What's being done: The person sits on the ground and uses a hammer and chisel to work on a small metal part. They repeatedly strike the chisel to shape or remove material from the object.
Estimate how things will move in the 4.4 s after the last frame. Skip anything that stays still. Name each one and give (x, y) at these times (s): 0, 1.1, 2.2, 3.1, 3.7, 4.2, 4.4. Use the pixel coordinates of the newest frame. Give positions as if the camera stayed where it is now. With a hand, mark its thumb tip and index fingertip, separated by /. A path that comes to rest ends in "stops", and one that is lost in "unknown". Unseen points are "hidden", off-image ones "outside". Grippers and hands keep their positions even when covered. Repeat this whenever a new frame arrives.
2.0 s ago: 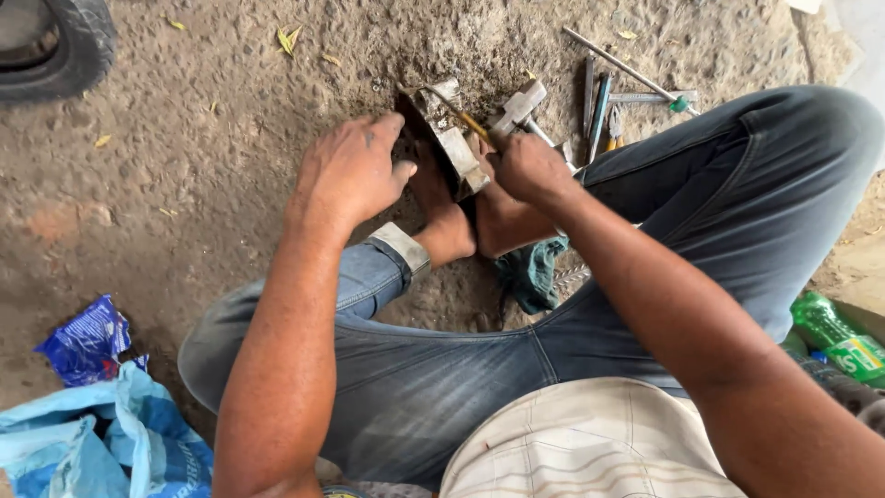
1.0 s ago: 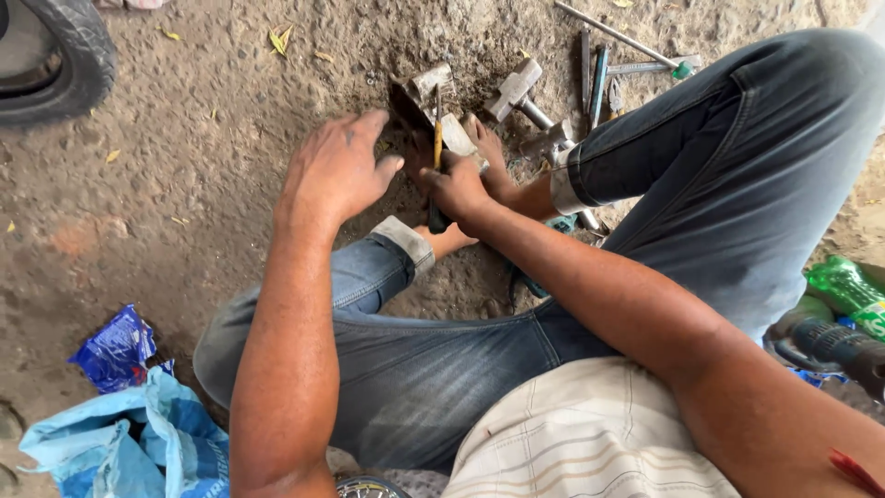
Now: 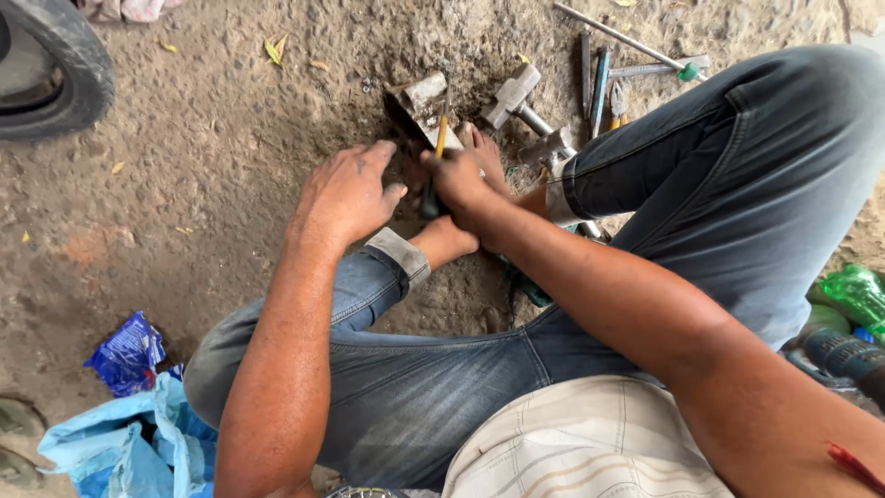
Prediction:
screwdriver with yellow shaft and dark green handle: (440, 144) (413, 174) (421, 151) (471, 156) (473, 145) (445, 162) (447, 145)
left hand: (397, 189)/(383, 142) (399, 184)/(384, 140) (426, 242)/(403, 178) (405, 198)/(382, 140) (405, 197)/(386, 148) (401, 193)/(383, 143) (407, 190)/(393, 137)
right hand: (414, 159)/(411, 168) (406, 179)/(402, 185) (415, 168)/(406, 176) (472, 183)/(474, 150) (491, 184)/(477, 146) (437, 176)/(451, 133) (443, 182)/(445, 140)

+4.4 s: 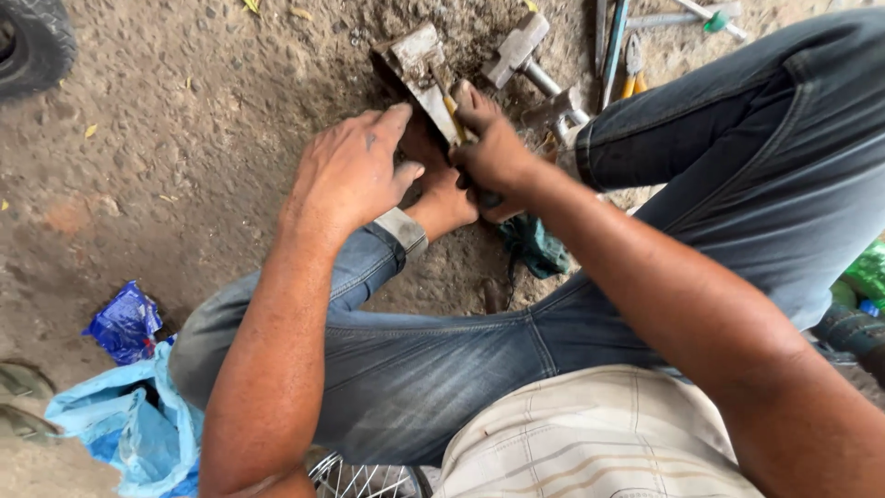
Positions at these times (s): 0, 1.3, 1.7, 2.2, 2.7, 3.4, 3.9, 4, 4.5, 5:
screwdriver with yellow shaft and dark green handle: (455, 122) (483, 147) (478, 148) (451, 179) (453, 146) (480, 155) (473, 170) (481, 164) (463, 169) (448, 173)
left hand: (411, 174)/(396, 114) (403, 178)/(390, 128) (416, 180)/(403, 124) (426, 196)/(415, 132) (398, 181)/(382, 128) (403, 181)/(385, 133) (401, 186)/(387, 134) (400, 186)/(386, 131) (416, 186)/(403, 137) (482, 255)/(441, 144)
right hand: (450, 162)/(453, 115) (483, 173)/(478, 139) (466, 184)/(464, 132) (444, 195)/(438, 145) (465, 181)/(442, 139) (505, 180)/(470, 152) (477, 175)/(451, 147) (502, 189)/(471, 161) (468, 189)/(463, 139) (436, 165)/(439, 150)

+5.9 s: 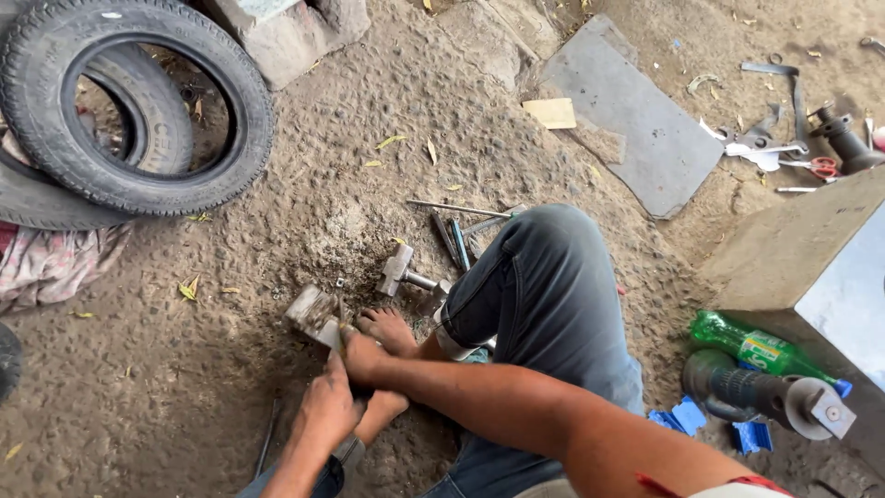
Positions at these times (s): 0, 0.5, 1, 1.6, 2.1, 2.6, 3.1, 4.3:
screwdriver with yellow shaft and dark green handle: (342, 346) (343, 345) (345, 343) (353, 327) (372, 327) (390, 338) (366, 305) (351, 338)
left hand: (362, 397)/(332, 349) (363, 402)/(326, 351) (346, 391)/(321, 347) (358, 402)/(322, 334) (274, 351)/(213, 315) (288, 379)/(238, 332) (265, 391)/(201, 347) (274, 395)/(213, 353)
right hand: (334, 357)/(342, 346) (332, 362)/(339, 346) (332, 353)/(343, 338) (341, 358)/(353, 341) (382, 355)/(368, 316) (405, 344)/(410, 326) (402, 322)/(395, 308) (383, 354)/(379, 337)

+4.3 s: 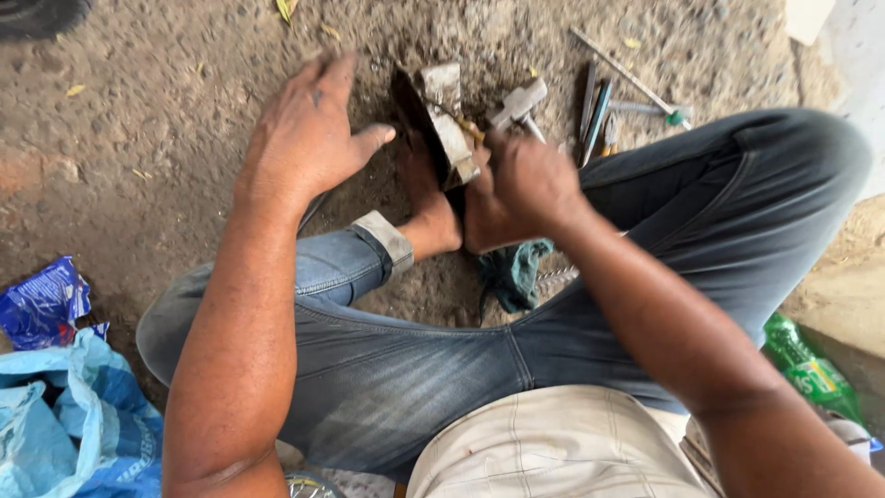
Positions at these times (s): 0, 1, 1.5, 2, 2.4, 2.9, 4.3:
screwdriver with yellow shaft and dark green handle: (473, 130) (471, 119) (473, 126) (477, 132) (473, 128) (471, 131) (447, 147)
left hand: (385, 135)/(342, 45) (392, 152)/(370, 80) (390, 153)/(366, 86) (391, 150)/(365, 86) (395, 155)/(373, 91) (396, 158)/(376, 98) (450, 219)/(443, 164)
right hand: (498, 166)/(500, 148) (508, 157)/(491, 140) (477, 186)/(487, 137) (489, 183)/(497, 153) (498, 166)/(496, 150) (476, 163)/(487, 146) (438, 167)/(458, 146)

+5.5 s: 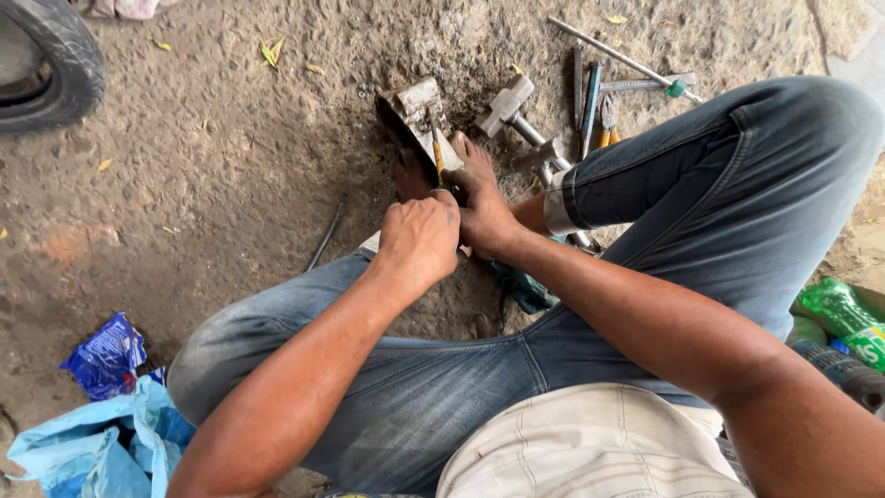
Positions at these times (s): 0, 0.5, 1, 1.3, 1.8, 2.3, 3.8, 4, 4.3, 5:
screwdriver with yellow shaft and dark green handle: (438, 160) (435, 158) (430, 163) (433, 160) (438, 158) (445, 162) (457, 163) (438, 176) (438, 180) (444, 183)
left hand: (444, 241)/(432, 213) (453, 250)/(431, 207) (452, 247)/(426, 201) (458, 249)/(424, 198) (443, 240)/(423, 184) (451, 254)/(437, 203) (450, 253)/(435, 204) (452, 265)/(429, 218) (438, 264)/(423, 221) (452, 271)/(427, 227)
right hand: (437, 197)/(443, 168) (437, 197)/(443, 174) (430, 193)/(438, 173) (427, 188)/(437, 167) (431, 187)/(445, 171) (434, 197)/(445, 177) (432, 199)/(446, 184) (434, 207)/(445, 190) (432, 210)/(444, 192) (425, 216)/(435, 196)

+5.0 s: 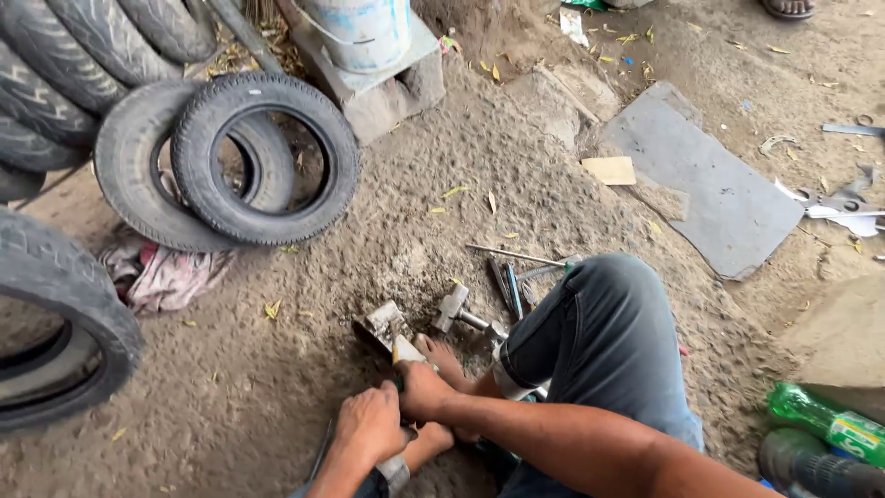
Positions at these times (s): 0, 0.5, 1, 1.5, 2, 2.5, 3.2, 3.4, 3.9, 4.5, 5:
screwdriver with yellow shaft and dark green handle: (396, 360) (400, 354) (396, 355) (394, 350) (401, 352) (412, 331) (418, 375) (417, 375) (420, 354) (428, 367) (413, 357)
left hand: (413, 431)/(385, 398) (410, 424)/(383, 395) (411, 430)/(381, 398) (408, 432)/(381, 402) (406, 425)/(377, 395) (375, 388)/(344, 347) (371, 384)/(343, 345) (368, 387)/(337, 349) (360, 410)/(334, 386) (369, 401)/(352, 373) (387, 409)/(371, 371)
right hand: (385, 391)/(391, 372) (385, 386)/(400, 381) (386, 389)/(398, 381) (385, 391)/(397, 381) (388, 386)/(397, 374) (448, 363)/(442, 346) (468, 410)/(437, 370) (469, 416)/(439, 385) (443, 366)/(447, 348) (453, 391)/(452, 380) (450, 404)/(435, 367)

